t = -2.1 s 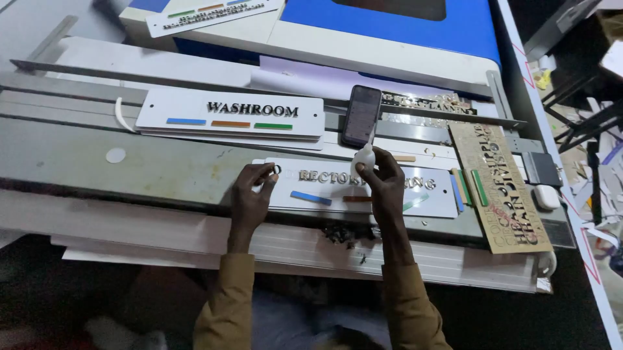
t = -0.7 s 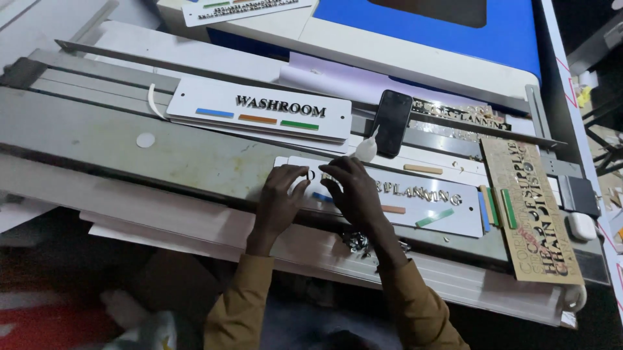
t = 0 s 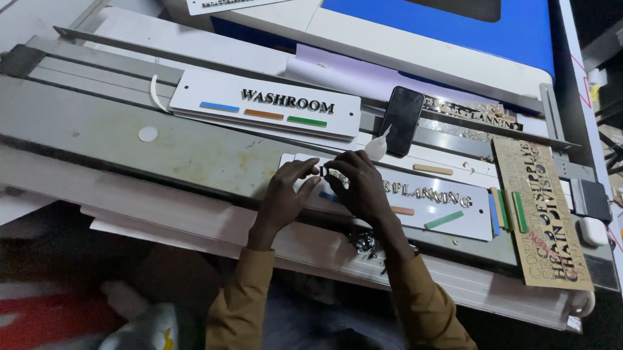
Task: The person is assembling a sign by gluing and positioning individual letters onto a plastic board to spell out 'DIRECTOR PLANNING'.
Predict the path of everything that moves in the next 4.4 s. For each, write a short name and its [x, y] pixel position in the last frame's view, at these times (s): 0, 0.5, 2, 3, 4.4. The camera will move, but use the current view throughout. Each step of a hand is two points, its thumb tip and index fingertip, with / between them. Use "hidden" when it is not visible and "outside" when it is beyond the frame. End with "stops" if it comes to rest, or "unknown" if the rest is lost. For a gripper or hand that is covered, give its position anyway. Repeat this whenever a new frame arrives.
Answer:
left hand: [318, 179]/[322, 161] [308, 170]/[313, 165] [307, 170]/[313, 166] [312, 173]/[315, 163] [312, 172]/[316, 164]

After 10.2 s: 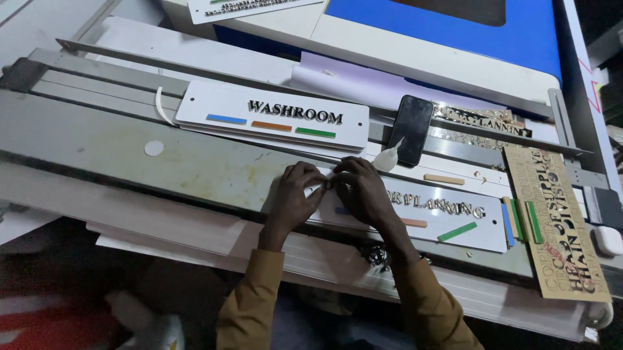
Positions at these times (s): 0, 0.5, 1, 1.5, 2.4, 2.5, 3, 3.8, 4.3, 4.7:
right hand: [339, 186]/[332, 182] [343, 185]/[337, 182] [341, 194]/[335, 190] [340, 193]/[334, 191] [343, 194]/[333, 191] [343, 194]/[332, 192] [343, 194]/[331, 190] [340, 200]/[332, 186] [336, 202]/[333, 190] [339, 197]/[331, 188]

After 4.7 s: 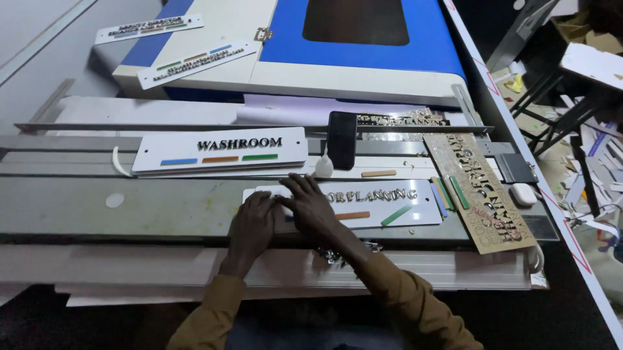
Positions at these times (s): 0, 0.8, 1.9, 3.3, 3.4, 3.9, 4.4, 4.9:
blue plastic strip: [289, 219] [313, 222] [326, 230] [324, 235] [325, 235] [324, 237] [322, 238] [317, 236]
left hand: [270, 210]/[276, 201] [305, 226]/[305, 221] [326, 244]/[325, 231] [325, 248]/[327, 237] [326, 248]/[327, 236] [324, 249]/[324, 239] [324, 250]/[327, 242] [318, 248]/[320, 238]
right hand: [286, 208]/[278, 201] [337, 223]/[332, 214] [328, 228]/[327, 223] [327, 234]/[326, 229] [328, 235]/[326, 229] [327, 235]/[325, 230] [325, 235]/[324, 233] [320, 232]/[319, 230]

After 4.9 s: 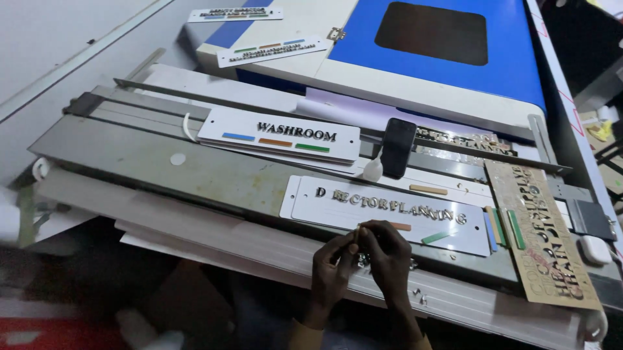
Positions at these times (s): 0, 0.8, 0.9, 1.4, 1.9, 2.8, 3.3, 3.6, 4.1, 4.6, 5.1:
white glue bottle: [374, 169] [374, 169] [374, 169] [374, 169] [374, 169] [389, 213] [369, 213] [365, 213] [364, 212] [370, 214] [386, 219]
blue plastic strip: [356, 234] [313, 221] [313, 222] [338, 226] [353, 225] [310, 208] [311, 218] [314, 220] [318, 224] stops
left hand: [355, 246]/[359, 238] [316, 222]/[306, 212] [316, 222]/[305, 210] [341, 240]/[335, 218] [343, 233]/[348, 222] [311, 213]/[309, 204] [311, 219]/[311, 212] [312, 221]/[313, 214] [315, 223]/[317, 218] stops
right hand: [362, 231]/[361, 229] [385, 231]/[383, 230] [385, 226]/[386, 226] [349, 237]/[349, 224] [366, 222]/[362, 215] [377, 218]/[393, 207] [358, 214]/[368, 206] [355, 213]/[365, 206] [353, 212]/[363, 205] [360, 215]/[370, 208] [375, 219]/[386, 210]

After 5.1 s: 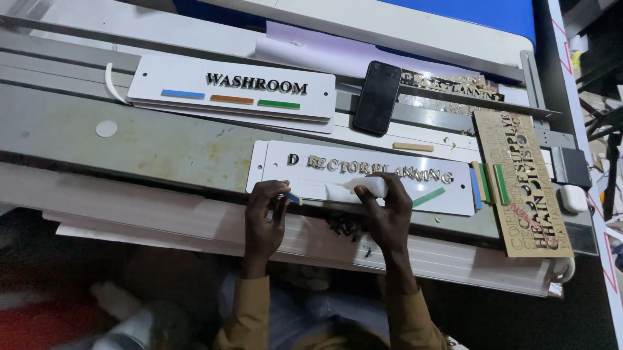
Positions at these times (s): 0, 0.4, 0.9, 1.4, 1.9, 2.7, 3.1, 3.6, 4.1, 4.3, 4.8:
white glue bottle: [369, 187] [378, 189] [398, 188] [387, 172] [368, 136] stops
blue plastic strip: [292, 197] [293, 198] [292, 191] [298, 185] [306, 185] [316, 185] [321, 189] [321, 179] [316, 179] stops
left hand: [290, 197]/[291, 192] [290, 197]/[291, 192] [290, 194]/[288, 186] [295, 189]/[298, 182] [295, 191]/[303, 183] [301, 190]/[308, 183] [305, 190]/[313, 185] [308, 182]/[314, 177] [291, 180]/[293, 179] stops
right hand: [356, 187]/[368, 176] [369, 188]/[380, 178] [393, 183]/[399, 181] [373, 179]/[385, 160] [361, 142]/[369, 122] [385, 155]/[396, 142] [337, 194]/[330, 186] [336, 185]/[331, 179] stops

